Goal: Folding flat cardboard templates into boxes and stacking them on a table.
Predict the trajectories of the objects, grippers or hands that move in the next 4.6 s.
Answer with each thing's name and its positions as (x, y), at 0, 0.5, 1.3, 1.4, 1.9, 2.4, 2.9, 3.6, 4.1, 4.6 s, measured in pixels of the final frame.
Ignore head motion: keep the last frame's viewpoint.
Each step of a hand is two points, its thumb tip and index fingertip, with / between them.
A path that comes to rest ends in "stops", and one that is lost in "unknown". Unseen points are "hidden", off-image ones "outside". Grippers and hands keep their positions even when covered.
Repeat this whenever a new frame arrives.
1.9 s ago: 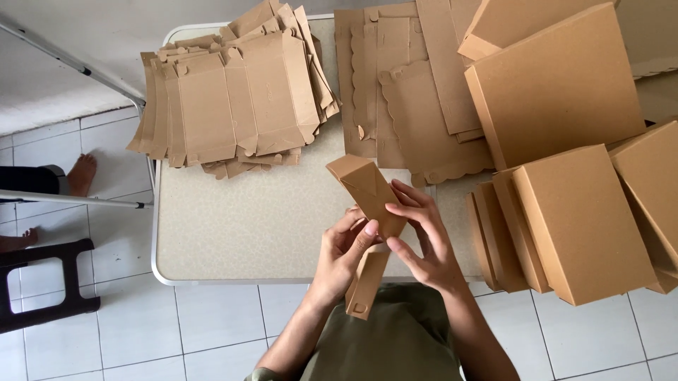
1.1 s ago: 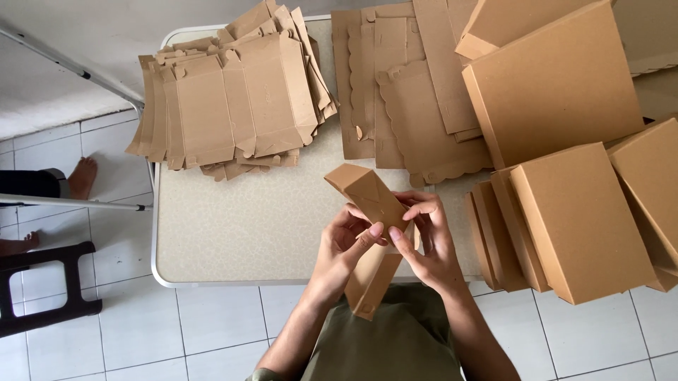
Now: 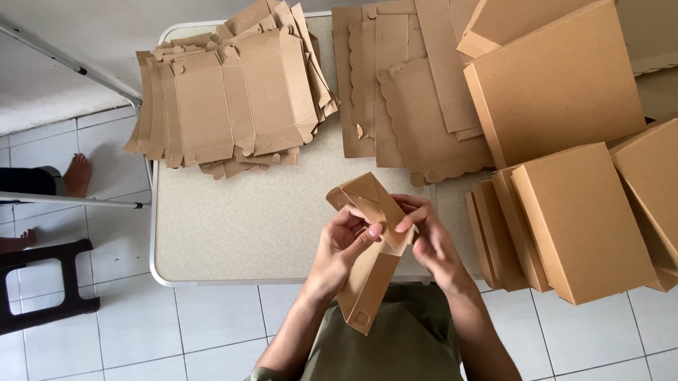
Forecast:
small folded cardboard box: (373, 243) (376, 246) (372, 242) (373, 236) (357, 217) (367, 217) (394, 234) (407, 212) (365, 189) (370, 206)
left hand: (382, 229)/(375, 223) (397, 243)/(387, 231) (392, 243)/(385, 217) (384, 237)/(376, 215) (378, 242)/(370, 229) (350, 214)/(346, 208) (335, 212)/(310, 176) (336, 225)/(344, 181) (318, 189)/(329, 188) (315, 187)/(328, 199)
right hand: (409, 251)/(400, 228) (408, 228)/(418, 233) (403, 235)/(408, 227) (409, 239)/(405, 227) (394, 253)/(386, 241) (384, 273)/(401, 223) (447, 233)/(464, 188) (461, 207)/(451, 220) (410, 203)/(428, 172) (413, 193)/(417, 177)

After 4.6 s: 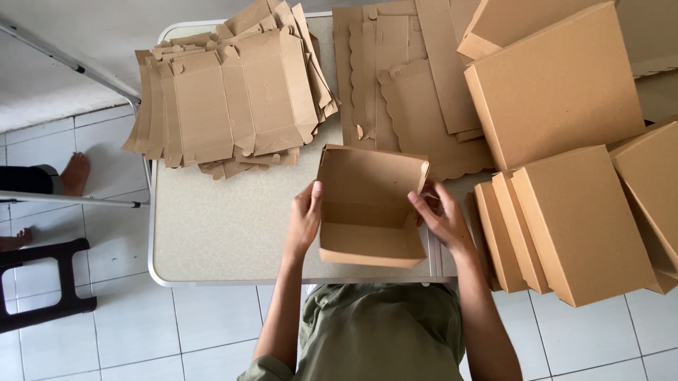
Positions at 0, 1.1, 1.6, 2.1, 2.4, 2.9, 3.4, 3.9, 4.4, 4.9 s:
left hand: (315, 187)/(329, 199) (331, 238)/(321, 211) (338, 207)/(329, 192) (338, 201)/(334, 183) (346, 205)/(334, 190) (341, 193)/(335, 193) (337, 192)/(335, 201) (339, 192)/(334, 204) (345, 196)/(341, 190) (347, 197)/(346, 189)
right hand: (414, 194)/(418, 178) (405, 244)/(420, 208) (419, 205)/(430, 172) (415, 191)/(419, 176) (412, 190)/(417, 178) (404, 190)/(415, 176) (407, 186)/(404, 178) (404, 188)/(404, 186) (401, 190)/(404, 181) (403, 189)/(410, 181)

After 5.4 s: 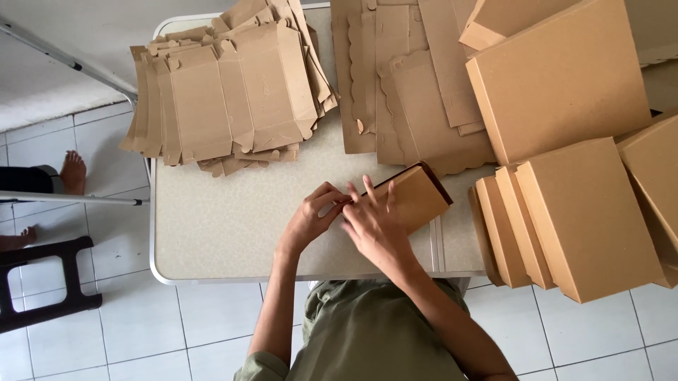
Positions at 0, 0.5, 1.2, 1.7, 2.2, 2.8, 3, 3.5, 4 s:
small folded cardboard box: (403, 204) (407, 199) (400, 207) (385, 207) (401, 207) (403, 207) (401, 205) (407, 208) (412, 214)
left hand: (346, 207)/(349, 203) (351, 207)/(353, 203) (367, 217)/(361, 206) (362, 237)/(329, 187) (384, 202)/(383, 183) (368, 225)/(384, 187) (371, 217)/(385, 186) (387, 217)/(389, 185) (380, 220)/(396, 195)
right hand: (337, 226)/(345, 211) (356, 217)/(352, 205) (404, 223)/(435, 202) (395, 235)/(439, 179) (419, 201)/(418, 174) (403, 219)/(413, 187) (403, 221)/(416, 186) (406, 228)/(431, 187) (437, 209)/(427, 199)

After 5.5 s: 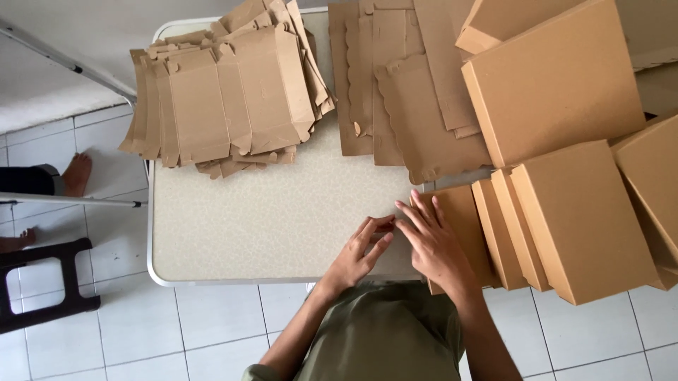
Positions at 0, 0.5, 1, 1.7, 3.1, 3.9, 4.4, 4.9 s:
small folded cardboard box: (458, 233) (459, 224) (457, 224) (458, 223) (457, 229) (460, 226) (472, 229) (472, 227)
flat cardboard box template: (234, 94) (234, 94) (234, 96) (251, 99) (337, 185) (327, 189) (327, 189) (340, 197)
left hand: (392, 235)/(395, 217) (387, 235)/(391, 229) (311, 150)/(289, 123) (293, 146)/(296, 136) (356, 269)/(350, 259) (418, 262)/(432, 238) (420, 258)/(425, 245) (391, 280)/(392, 230)
right hand: (419, 241)/(397, 225) (422, 222)/(402, 217) (418, 220)/(400, 215) (414, 219)/(398, 215) (426, 202)/(430, 176) (427, 252)/(425, 221) (440, 252)/(436, 225) (443, 250)/(437, 223)

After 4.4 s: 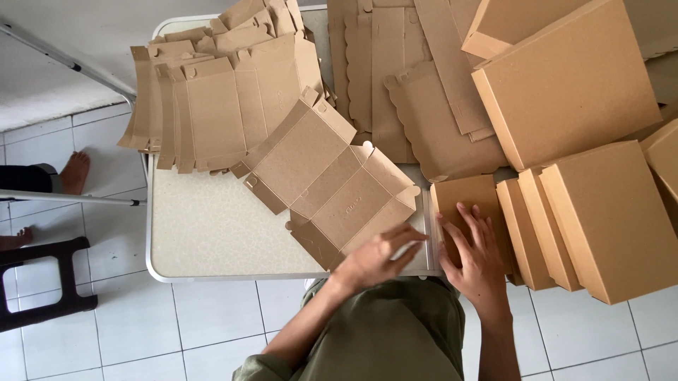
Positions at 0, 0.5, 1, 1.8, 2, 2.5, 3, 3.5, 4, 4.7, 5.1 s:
flat cardboard box template: (328, 182) (341, 190) (354, 198) (368, 189) (368, 187) stops
left hand: (420, 249)/(425, 237) (391, 273)/(392, 223) (369, 222)/(355, 186) (374, 206)/(368, 187) (387, 205)/(365, 168) (374, 180)/(359, 148) (375, 178)/(359, 148) (376, 178)/(359, 148) (376, 179)/(359, 148) (377, 239)/(379, 202) (393, 263)/(385, 232)
right hand: (440, 245)/(436, 217) (443, 243)/(437, 216) (371, 231)/(369, 207) (359, 191)/(366, 157) (366, 195)/(367, 156) (366, 176)/(378, 142) (367, 174)/(378, 141) (367, 175)/(378, 141) (367, 175)/(378, 142) (367, 172)/(376, 143) (381, 176)/(373, 157)

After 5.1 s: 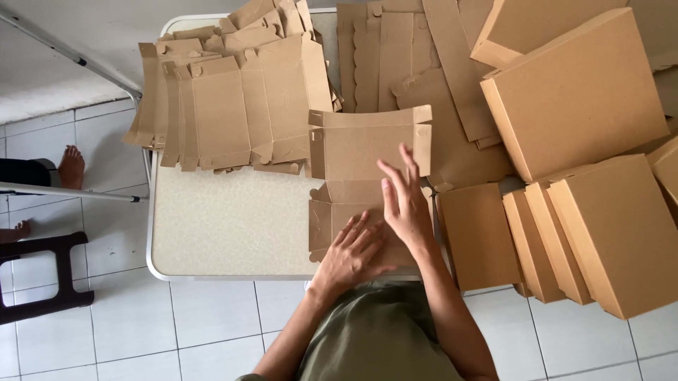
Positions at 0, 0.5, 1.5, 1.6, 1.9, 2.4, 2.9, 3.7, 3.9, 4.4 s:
flat cardboard box template: (371, 188) (359, 171) (349, 170) (350, 171) (361, 177) (367, 192) (360, 198) stops
left hand: (395, 269)/(388, 237) (379, 230)/(369, 223) (372, 240)/(358, 195) (366, 254)/(354, 198) (345, 251)/(339, 214) (337, 215)/(328, 206) (367, 217)/(362, 189) (368, 227)/(362, 196) (369, 229)/(361, 197) (366, 225)/(356, 193)
right hand: (385, 181)/(377, 162) (393, 235)/(378, 216) (385, 235)/(390, 217) (389, 237)/(391, 220) (391, 236)/(403, 231) (392, 212)/(392, 191) (363, 240)/(365, 213) (372, 240)/(365, 211) stops

